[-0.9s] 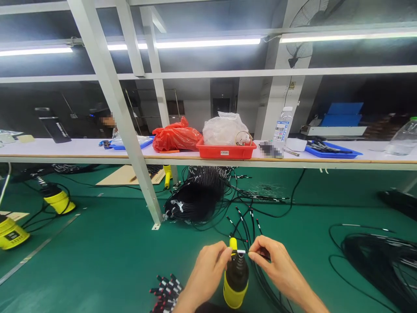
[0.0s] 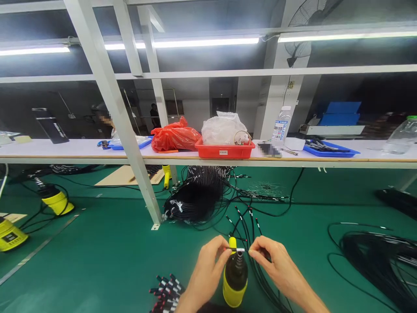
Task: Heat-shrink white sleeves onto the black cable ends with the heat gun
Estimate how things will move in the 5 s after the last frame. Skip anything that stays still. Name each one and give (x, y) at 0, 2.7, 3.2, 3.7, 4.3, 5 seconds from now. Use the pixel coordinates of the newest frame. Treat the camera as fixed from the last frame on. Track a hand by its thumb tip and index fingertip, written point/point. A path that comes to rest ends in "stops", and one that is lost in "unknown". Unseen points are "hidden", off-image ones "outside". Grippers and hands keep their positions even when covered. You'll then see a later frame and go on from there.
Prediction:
black cable with white sleeve: (240, 250) hidden hidden (247, 296) (245, 265) (240, 253)

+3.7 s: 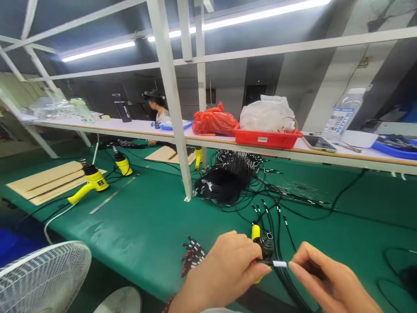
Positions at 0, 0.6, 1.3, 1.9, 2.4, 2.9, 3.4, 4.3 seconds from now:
black cable with white sleeve: (279, 263) (276, 241) (269, 233) stops
left hand: (266, 267)/(254, 273) (259, 231)/(255, 247) (254, 226)/(249, 237) (257, 228)/(254, 232) (255, 223)/(252, 234) (256, 221)/(254, 237) stops

